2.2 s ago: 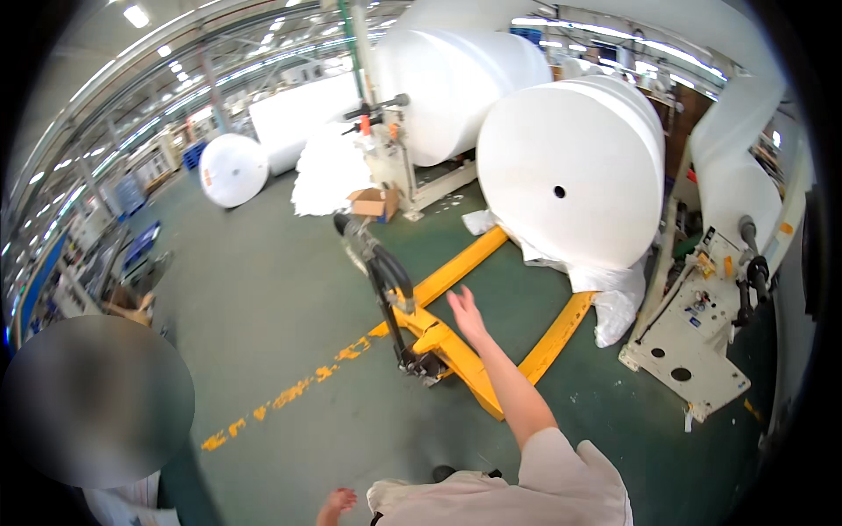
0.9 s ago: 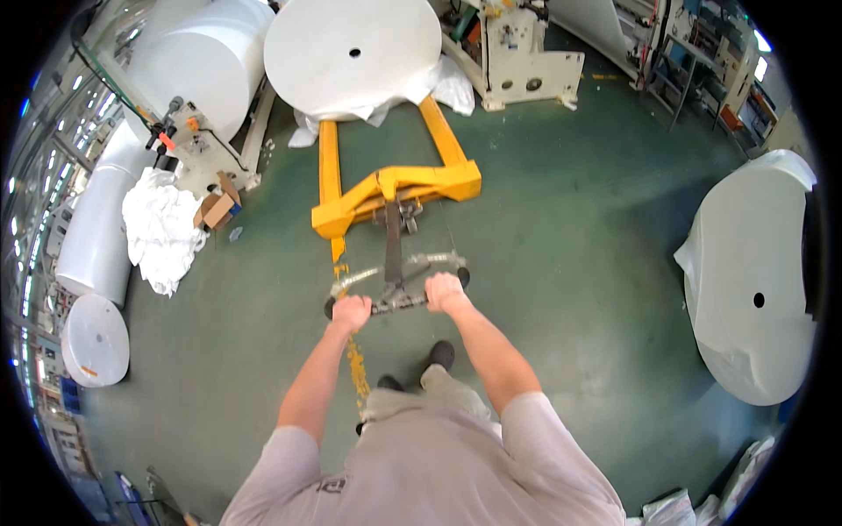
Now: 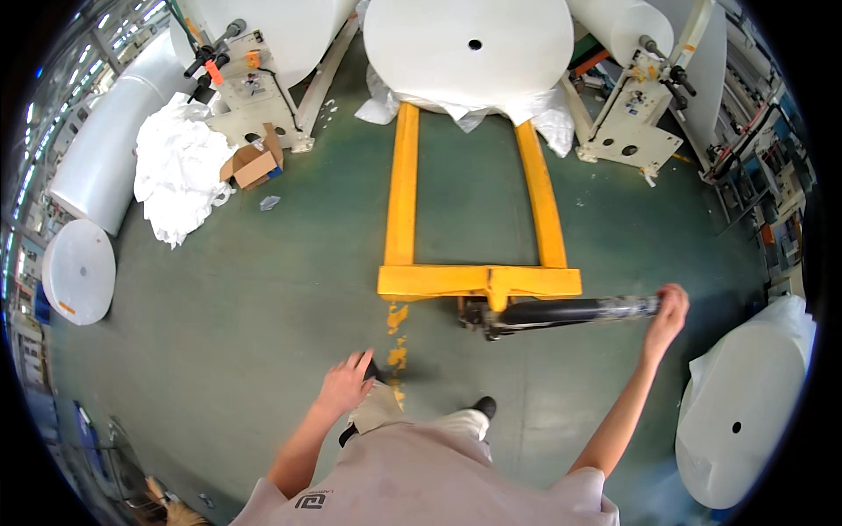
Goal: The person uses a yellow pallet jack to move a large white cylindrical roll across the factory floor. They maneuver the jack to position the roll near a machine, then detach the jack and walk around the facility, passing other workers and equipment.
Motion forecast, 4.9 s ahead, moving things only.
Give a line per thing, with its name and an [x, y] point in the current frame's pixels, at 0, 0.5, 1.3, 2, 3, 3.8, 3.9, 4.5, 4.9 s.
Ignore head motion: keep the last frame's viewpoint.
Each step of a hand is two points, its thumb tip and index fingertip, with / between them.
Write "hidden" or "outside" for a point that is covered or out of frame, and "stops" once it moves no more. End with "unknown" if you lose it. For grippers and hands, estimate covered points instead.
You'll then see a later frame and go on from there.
left hand: [374, 381]/[371, 354] [281, 326]/[282, 324] [370, 21]/[371, 10] outside [423, 2]/outside [439, 88]/[455, 81] [420, 119]/[439, 122] [397, 189]/[413, 199] [511, 434]/[528, 429]
right hand: [670, 293]/[661, 295] [447, 367]/[446, 376] [410, 171]/[412, 179] [368, 170]/[367, 178] [376, 161]/[375, 168] [342, 173]/[341, 177] [323, 182]/[321, 184] [276, 234]/[275, 227] [243, 323]/[247, 314]

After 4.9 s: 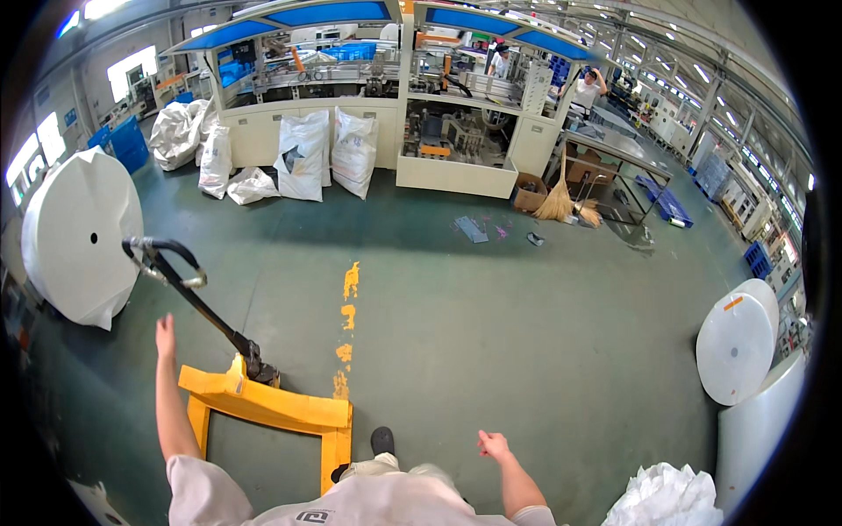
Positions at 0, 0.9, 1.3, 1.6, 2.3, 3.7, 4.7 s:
yellow pallet jack: [255, 397] [248, 360] [256, 333] [261, 320] [282, 300] [422, 337] [474, 345]
left hand: [169, 315]/[165, 317] [146, 253]/[138, 262] [198, 210]/[189, 216] [278, 204]/[269, 212] [379, 185]/[382, 204] [541, 208]/[555, 205] [380, 228]/[394, 237]
right hand: [480, 432]/[479, 445] [486, 239]/[486, 244] [406, 192]/[408, 196] [414, 182]/[418, 185] [388, 168]/[389, 170] [355, 190]/[356, 193] [254, 274]/[254, 276]

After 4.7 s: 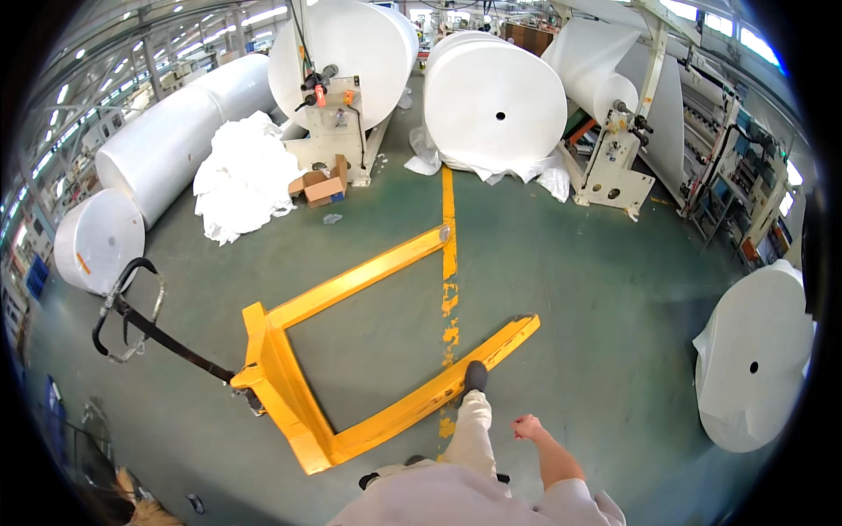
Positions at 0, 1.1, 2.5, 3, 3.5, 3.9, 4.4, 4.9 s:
left hand: [332, 498]/[318, 492] [532, 359]/[529, 361] [642, 243]/[640, 244] [692, 218]/[690, 219] [696, 225]/[695, 225] [721, 229]/[720, 230] [733, 237]/[732, 237] [746, 244]/[745, 244]
right hand: [513, 426]/[513, 429] [597, 452]/[597, 453] [697, 272]/[695, 275] [700, 282]/[699, 282] [731, 259]/[731, 260] [737, 265]/[736, 266] [748, 272]/[747, 273] [760, 267]/[759, 268]

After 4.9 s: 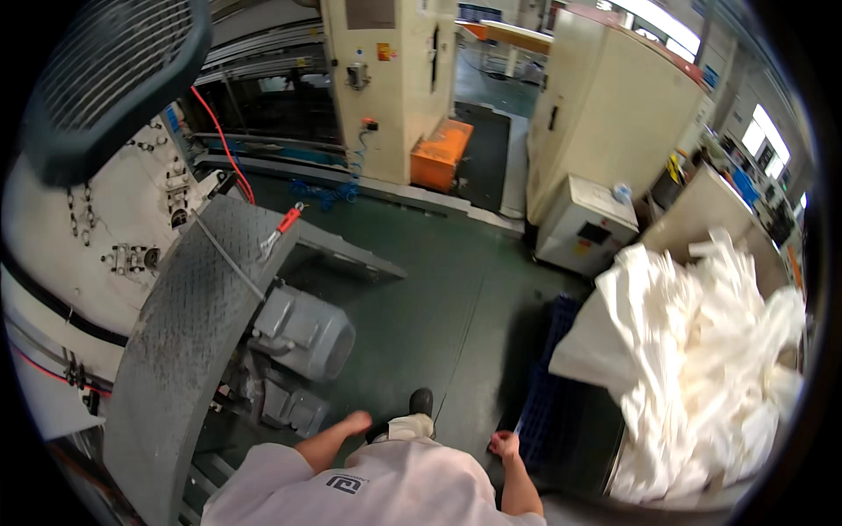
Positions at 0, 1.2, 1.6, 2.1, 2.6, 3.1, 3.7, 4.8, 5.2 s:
left hand: [373, 424]/[370, 426] [369, 219]/[369, 224] [337, 212]/[340, 217] [271, 178]/[274, 181] [223, 183]/[225, 186] [205, 170]/[207, 173] [173, 160]/[173, 164] [205, 150]/[208, 151] [226, 140]/[230, 139]
right hand: [494, 438]/[494, 440] [451, 196]/[451, 196] [363, 167]/[363, 167] [287, 156]/[288, 157] [270, 148]/[271, 149] [238, 143]/[239, 143] [209, 143]/[210, 144] [177, 160]/[178, 159] [189, 160]/[189, 158]

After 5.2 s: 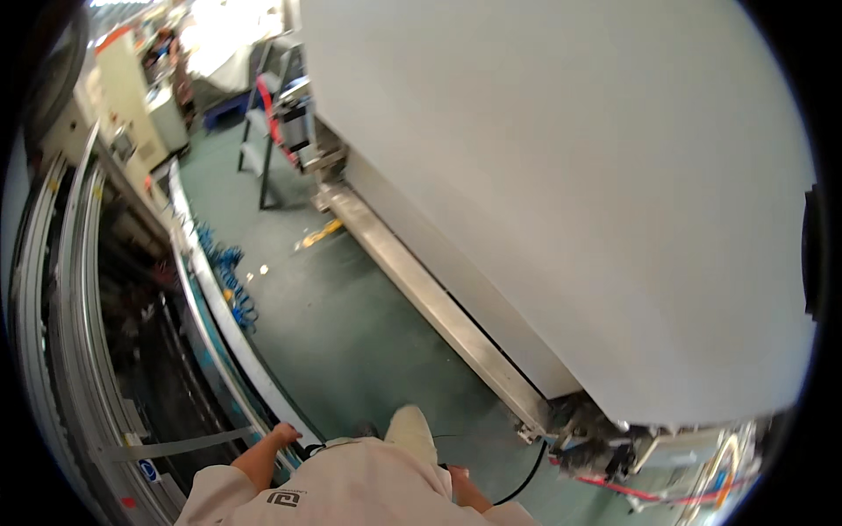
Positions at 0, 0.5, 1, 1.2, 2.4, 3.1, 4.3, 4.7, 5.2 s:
left hand: [304, 436]/[296, 439] [247, 367]/[246, 370] [208, 288]/[206, 295] [183, 221]/[179, 226] [217, 81]/[216, 84] [264, 66]/[263, 68] [345, 38]/[344, 38] [381, 38]/[379, 40] [417, 30]/[416, 32]
right hand: [448, 465]/[447, 470] [366, 283]/[366, 286] [268, 191]/[268, 194] [270, 192]/[270, 193] [254, 95]/[253, 96] [320, 57]/[320, 58] [395, 47]/[395, 47] [413, 47]/[413, 48] [431, 51]/[430, 50]

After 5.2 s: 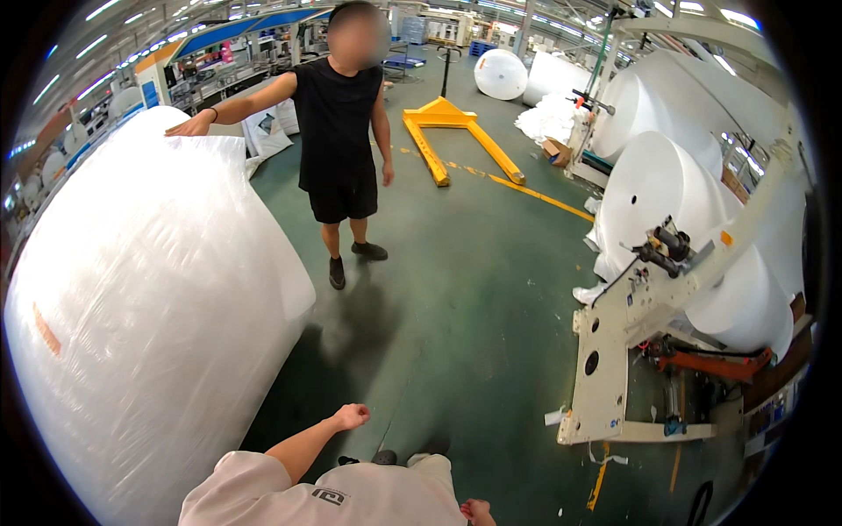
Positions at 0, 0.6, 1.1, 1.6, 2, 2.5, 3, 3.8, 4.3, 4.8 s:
left hand: [363, 420]/[362, 420] [387, 383]/[384, 386] [420, 315]/[420, 318] [427, 268]/[431, 269] [423, 299]/[417, 303] [438, 273]/[430, 278] [458, 277]/[454, 279] [459, 259]/[456, 260] stops
right hand: [470, 499]/[468, 501] [532, 368]/[531, 372] [616, 252]/[617, 253] [648, 232]/[660, 225] [652, 235]/[661, 233] [651, 227]/[657, 234] [649, 221]/[656, 225] [651, 216]/[656, 226] unknown

